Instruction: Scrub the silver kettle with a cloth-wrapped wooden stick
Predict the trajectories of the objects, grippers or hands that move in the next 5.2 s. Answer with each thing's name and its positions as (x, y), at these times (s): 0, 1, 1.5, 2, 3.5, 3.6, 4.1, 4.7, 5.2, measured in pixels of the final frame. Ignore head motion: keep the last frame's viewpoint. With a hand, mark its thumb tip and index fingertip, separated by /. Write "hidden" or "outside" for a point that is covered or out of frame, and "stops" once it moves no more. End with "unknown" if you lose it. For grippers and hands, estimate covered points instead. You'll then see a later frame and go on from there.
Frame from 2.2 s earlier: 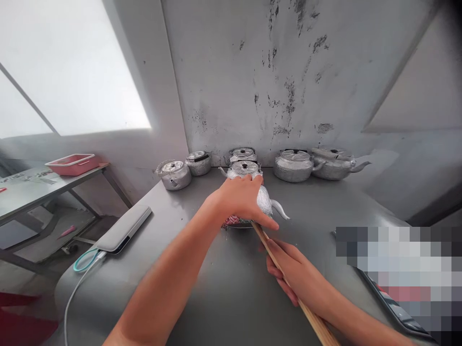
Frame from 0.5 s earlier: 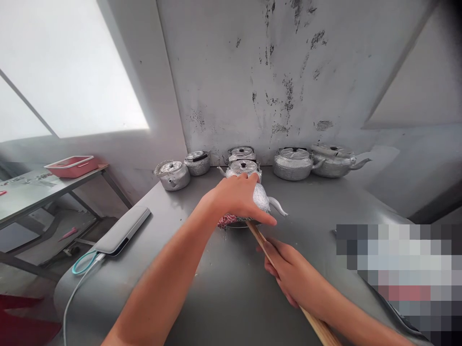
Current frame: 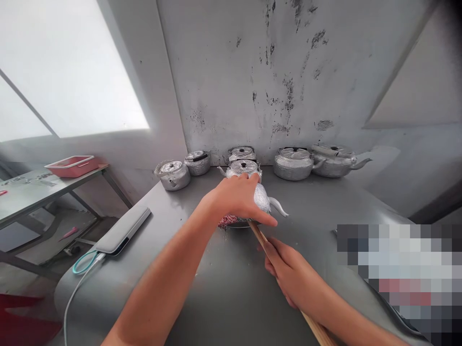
left hand: (277, 227)/(260, 187) (284, 234)/(264, 189) (278, 231)/(261, 187) (273, 233)/(261, 186) (275, 233)/(263, 188) (275, 233)/(263, 188) (274, 232)/(262, 188) (279, 230)/(263, 190) (283, 226)/(263, 189)
right hand: (263, 240)/(260, 255) (263, 239)/(259, 254) (261, 241)/(261, 260) (260, 240)/(257, 257) (260, 243)/(255, 258) (260, 243)/(255, 258) (262, 241)/(258, 257) (266, 246)/(267, 269) (267, 241)/(275, 267)

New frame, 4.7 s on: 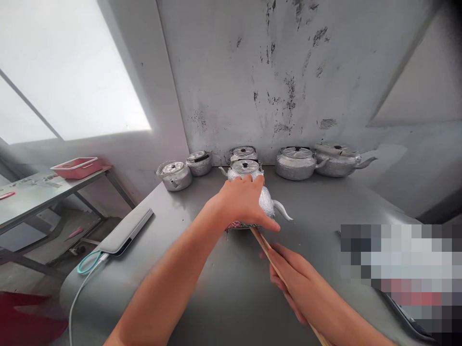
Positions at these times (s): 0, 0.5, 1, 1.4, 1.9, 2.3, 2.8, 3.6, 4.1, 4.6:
silver kettle with red-patterned handle: (251, 205) (251, 204) (252, 202) (252, 201) (253, 204) (252, 204) (251, 204) (244, 200) (232, 199) (244, 205)
long wooden stick: (284, 280) (288, 276) (287, 274) (289, 274) (289, 278) (288, 276) (287, 275) (292, 270) (285, 259) (279, 268)
left hand: (281, 231)/(264, 191) (285, 227)/(264, 190) (290, 220)/(271, 187) (283, 223)/(267, 184) (286, 236)/(271, 183) (284, 231)/(265, 185) (283, 229)/(265, 186) (262, 210)/(255, 178) (226, 202)/(231, 175) (233, 215)/(244, 175)
right hand: (268, 247)/(269, 271) (269, 242)/(277, 269) (269, 249)/(270, 268) (271, 246)/(274, 268) (271, 246)/(277, 269) (269, 244)/(274, 265) (267, 242)/(264, 257) (270, 238)/(273, 259) (269, 249)/(280, 264) (259, 249)/(256, 253)

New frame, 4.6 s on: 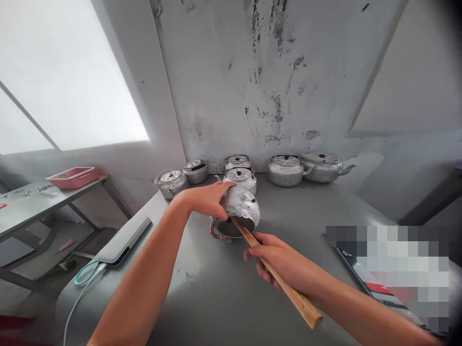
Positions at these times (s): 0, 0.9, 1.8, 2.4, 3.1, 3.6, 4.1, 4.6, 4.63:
long wooden stick: (269, 268) (258, 283) (263, 273) (266, 270) (262, 266) (263, 270) (265, 269) stops
left hand: (228, 220)/(237, 183) (244, 224)/(235, 188) (245, 219)/(236, 186) (250, 217)/(240, 185) (248, 212)/(240, 183) stops
right hand: (251, 251)/(249, 255) (247, 259)/(242, 277) (248, 244)/(249, 266) (248, 239)/(249, 261) (245, 235)/(246, 258) (246, 236)/(246, 259) (247, 237)/(248, 262) (247, 235)/(252, 259) (246, 236)/(252, 260)

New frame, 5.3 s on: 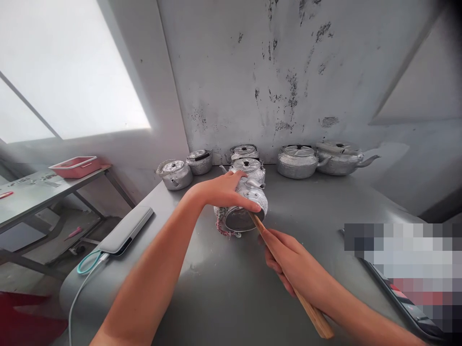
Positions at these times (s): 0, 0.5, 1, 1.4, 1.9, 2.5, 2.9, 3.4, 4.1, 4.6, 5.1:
long wooden stick: (284, 266) (272, 275) (272, 268) (270, 266) (273, 268) (268, 276) (268, 277) (272, 277) (272, 274) stops
left hand: (262, 209)/(248, 176) (259, 212)/(252, 179) (261, 213)/(251, 178) (262, 212)/(252, 177) (257, 211)/(251, 177) (261, 222)/(257, 179) (261, 225)/(258, 180) (267, 224)/(260, 183) (265, 211)/(259, 188) (262, 209)/(256, 185) (261, 208)/(254, 185)
right hand: (262, 229)/(263, 251) (256, 242)/(253, 257) (256, 244)/(259, 265) (254, 243)/(256, 263) (256, 244)/(260, 266) (259, 252)/(255, 272) (258, 252)/(253, 272) (259, 254)/(261, 277) (258, 254)/(263, 280) (257, 256)/(258, 278) (259, 258)/(258, 278)

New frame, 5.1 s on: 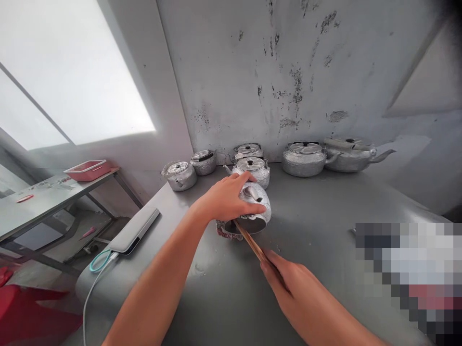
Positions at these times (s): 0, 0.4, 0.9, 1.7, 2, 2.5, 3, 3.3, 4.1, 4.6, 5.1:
long wooden stick: (274, 276) (277, 274) (275, 277) (275, 272) (274, 272) (275, 272) (283, 271) (295, 263) (304, 271) (286, 271) (279, 270)
left hand: (265, 208)/(258, 184) (270, 208)/(260, 185) (272, 208)/(262, 185) (270, 206)/(259, 184) (268, 206)/(258, 185) (269, 206)/(258, 186) (270, 205)/(259, 186) (282, 200)/(261, 181) (271, 220)/(262, 184) (271, 216)/(263, 184) (269, 216)/(264, 177)
right hand: (264, 259)/(263, 279) (265, 258)/(263, 277) (265, 262)/(263, 280) (264, 259)/(263, 278) (263, 260)/(262, 279) (263, 261)/(265, 280) (268, 254)/(268, 278) (275, 244)/(276, 268) (276, 237)/(290, 264) (272, 246)/(275, 270) (270, 252)/(273, 277)

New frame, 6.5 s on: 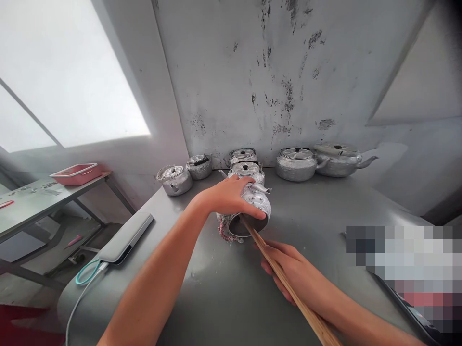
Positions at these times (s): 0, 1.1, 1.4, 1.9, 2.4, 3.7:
long wooden stick: (283, 277) (283, 275) (284, 274) (283, 275) (294, 273) (281, 282)
left hand: (266, 217)/(256, 181) (268, 217)/(255, 180) (269, 217)/(257, 180) (270, 217)/(258, 181) (271, 220)/(261, 182) (276, 226)/(264, 188)
right hand: (266, 244)/(268, 265) (264, 240)/(272, 266) (261, 240)/(273, 267) (262, 242)/(274, 268) (278, 244)/(280, 265) (269, 253)/(264, 262)

